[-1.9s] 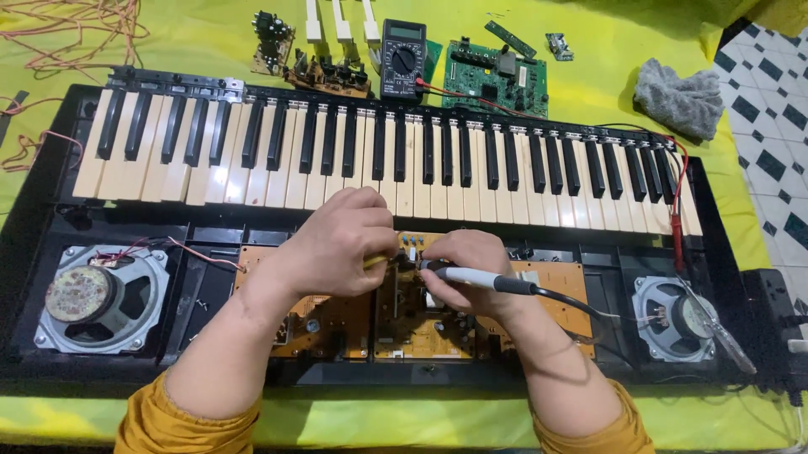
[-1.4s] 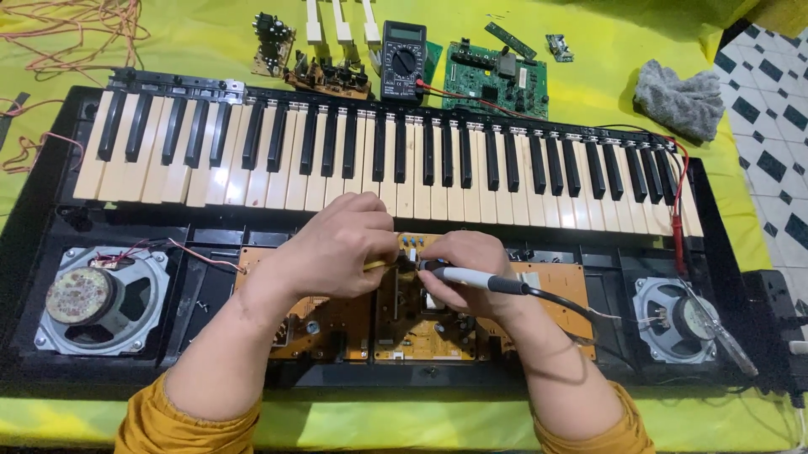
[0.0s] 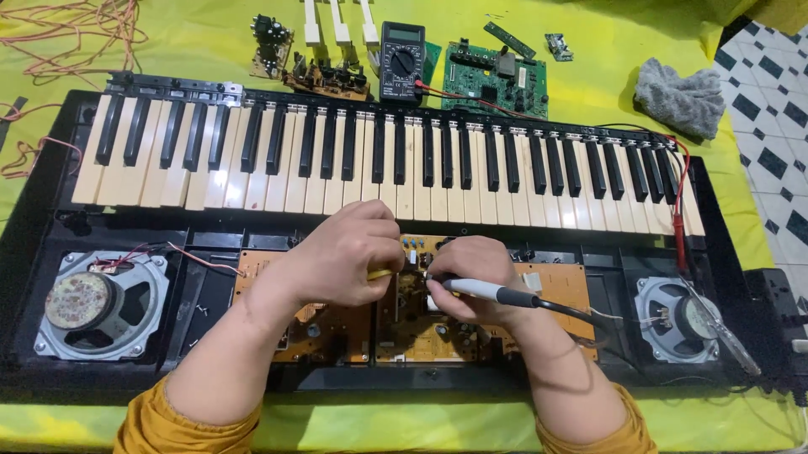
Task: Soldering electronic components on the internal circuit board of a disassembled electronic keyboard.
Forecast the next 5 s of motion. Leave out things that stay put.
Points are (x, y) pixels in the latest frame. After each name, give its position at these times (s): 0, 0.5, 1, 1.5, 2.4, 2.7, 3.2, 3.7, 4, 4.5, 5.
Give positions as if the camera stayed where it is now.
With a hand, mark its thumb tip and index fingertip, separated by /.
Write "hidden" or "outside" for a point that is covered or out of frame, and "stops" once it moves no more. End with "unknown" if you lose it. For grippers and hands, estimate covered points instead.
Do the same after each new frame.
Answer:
white and grey soldering iron: (470, 288) (467, 285) (494, 247) (490, 237) (495, 237) (496, 236) (492, 242) stops
yellow solder wire spool: (377, 274) (381, 274) (369, 250) (370, 246) (379, 257) (380, 257) (379, 260) (375, 257) (374, 257) (378, 271) (385, 291)
left hand: (385, 273)/(389, 271) (384, 274)/(390, 272) (375, 254)/(380, 254) (375, 253)/(382, 251) (388, 262)/(391, 260) (388, 263)/(390, 260) (385, 264)/(388, 263) (381, 262)/(384, 262) (381, 262)/(386, 262) (386, 277)/(390, 273) (385, 286)/(394, 286)
right hand: (425, 280)/(426, 279) (424, 279)/(424, 277) (443, 252)/(444, 243) (440, 248)/(443, 236) (447, 250)/(447, 241) (448, 250)/(448, 241) (448, 259)/(444, 249) (442, 259)/(441, 249) (440, 258)/(440, 249) (437, 259)/(436, 250) (436, 262)/(433, 251)

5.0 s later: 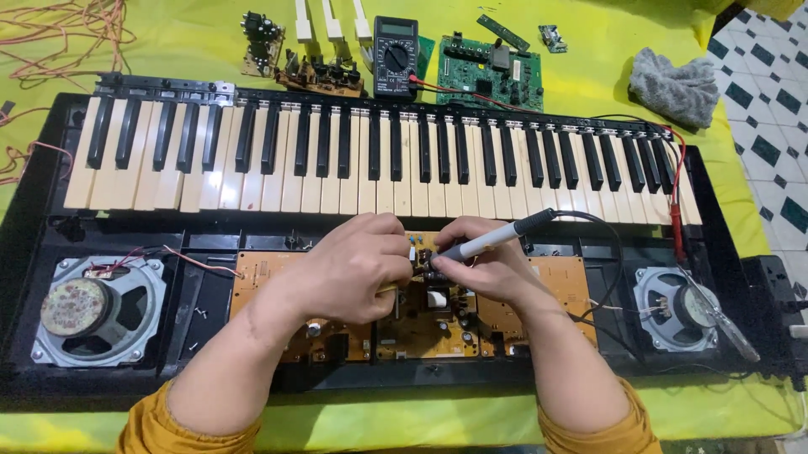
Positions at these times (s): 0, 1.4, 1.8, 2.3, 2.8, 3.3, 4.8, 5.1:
white and grey soldering iron: (487, 240) (494, 238) (486, 240) (490, 246) (478, 256) (480, 253) (477, 258) (475, 257)
right hand: (435, 258)/(433, 247) (447, 259)/(439, 249) (442, 262)/(435, 253) (440, 270)/(433, 261) (437, 279)/(429, 273) (436, 275)/(428, 265) (435, 281)/(426, 274) (432, 283)/(424, 273)

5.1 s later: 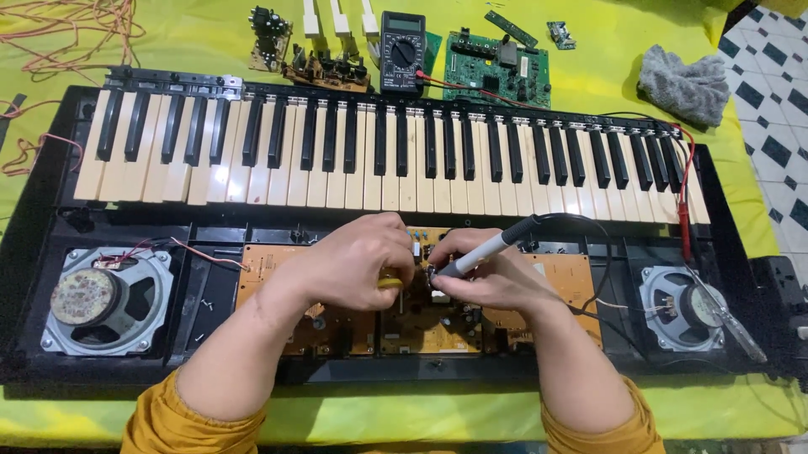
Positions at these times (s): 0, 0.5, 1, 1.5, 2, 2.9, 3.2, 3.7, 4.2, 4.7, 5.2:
white and grey soldering iron: (480, 253) (479, 253) (483, 261) (480, 263) (514, 246) (499, 251) (500, 251) (501, 246) (532, 235) (528, 229) (527, 226)
yellow solder wire spool: (390, 281) (389, 281) (395, 282) (394, 282) (392, 269) (393, 262) (391, 260) (391, 256) (391, 249) (405, 255) (436, 237)
left hand: (391, 292)/(397, 288) (390, 291)/(397, 287) (401, 293)/(403, 286) (401, 292)/(405, 287) (401, 273)/(405, 274) (401, 267)/(405, 264) (399, 264)/(404, 263) (399, 258)/(403, 257) (404, 248)/(406, 246) (414, 253)/(417, 249) (440, 232)/(449, 234)
right hand: (436, 279)/(428, 268) (435, 278)/(428, 267) (439, 280)/(430, 275) (437, 280)/(428, 275) (461, 259)/(454, 249) (451, 263)/(446, 253) (452, 262)/(445, 254) (456, 256)/(447, 246) (478, 238)/(473, 227) (481, 232)/(479, 224) (484, 232)/(479, 224)

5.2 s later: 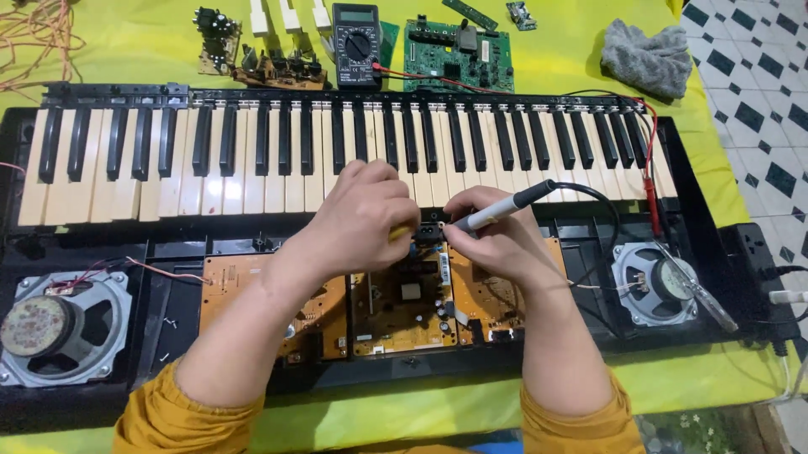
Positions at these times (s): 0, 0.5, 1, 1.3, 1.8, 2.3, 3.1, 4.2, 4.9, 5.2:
white and grey soldering iron: (489, 213) (488, 215) (484, 216) (483, 218) (493, 218) (488, 219) (504, 210) (509, 205) (500, 213) (506, 210)
yellow solder wire spool: (399, 232) (382, 237) (386, 241) (385, 242) (383, 242) hidden hidden hidden hidden hidden
left hand: (403, 227)/(412, 228) (389, 235)/(391, 233) (394, 239)/(395, 237) (394, 240)/(394, 237) (392, 241)/(394, 240) (393, 248)/(398, 250) (404, 242)/(404, 247) (409, 244)/(406, 247) (408, 243)/(410, 246) (410, 241)/(412, 244)
right hand: (447, 224)/(442, 215) (442, 225)/(438, 219) (440, 227)/(438, 218) (440, 227)/(436, 220) (445, 228)/(439, 220) (442, 232)/(437, 223) (456, 221)/(453, 208) (464, 217)/(460, 205) (455, 225)/(450, 213) (461, 222)/(453, 212)

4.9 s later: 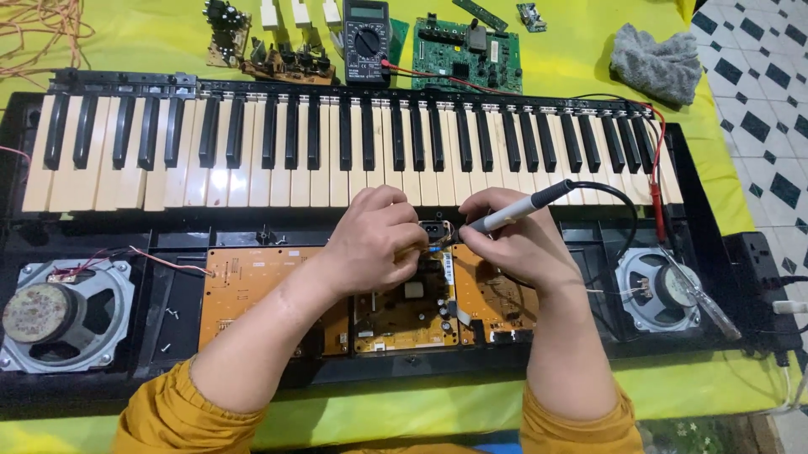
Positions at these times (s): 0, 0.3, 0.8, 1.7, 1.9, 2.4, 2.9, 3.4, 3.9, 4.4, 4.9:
white and grey soldering iron: (508, 214) (514, 212) (517, 208) (514, 209) (514, 209) (529, 207) (553, 216) (548, 227) (568, 219) (573, 216) (559, 205)
yellow solder wire spool: hidden hidden hidden hidden hidden hidden (395, 217) (401, 222) (395, 219) (383, 205) (391, 230)
left hand: (414, 242)/(416, 245) (416, 240)/(418, 243) (428, 252)/(421, 259) (428, 258)/(422, 263) (430, 257)/(422, 261) (419, 242)/(423, 249) (387, 199)/(400, 193) (399, 206)/(408, 197) (393, 203)/(403, 193) (377, 188)/(385, 181) (390, 217)/(398, 212)
right hand: (462, 225)/(457, 213) (469, 223)/(461, 212) (471, 221)/(469, 209) (470, 222)/(466, 211) (470, 222)/(466, 210) (476, 221)/(470, 208) (478, 218)/(477, 211) (468, 224)/(469, 217) (492, 203)/(491, 207) (499, 200)/(494, 202) (488, 202)/(489, 205)

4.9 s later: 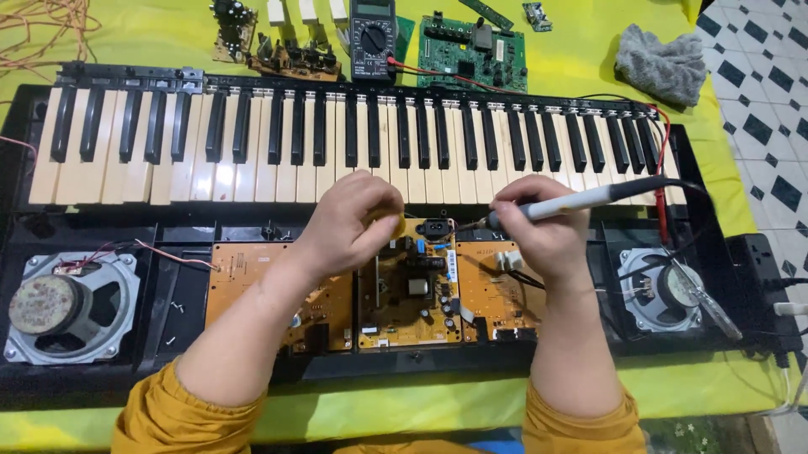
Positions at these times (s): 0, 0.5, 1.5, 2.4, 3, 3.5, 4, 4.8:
white and grey soldering iron: (564, 204) (529, 215) (507, 226) (537, 198) (527, 186) (538, 182) (533, 182) (547, 184)
left hand: (395, 214)/(404, 209) (388, 237)/(390, 234) (396, 252)/(401, 253) (398, 250)/(405, 251) (397, 251)/(407, 248) (400, 254)/(405, 251) (400, 249)/(409, 257) (393, 249)/(398, 256)
right hand: (493, 201)/(495, 203) (469, 219)/(465, 219) (452, 232)/(446, 225) (475, 203)/(473, 199) (469, 202)/(467, 194) (477, 200)/(476, 193) (474, 204)/(472, 198) (485, 202)/(484, 194)

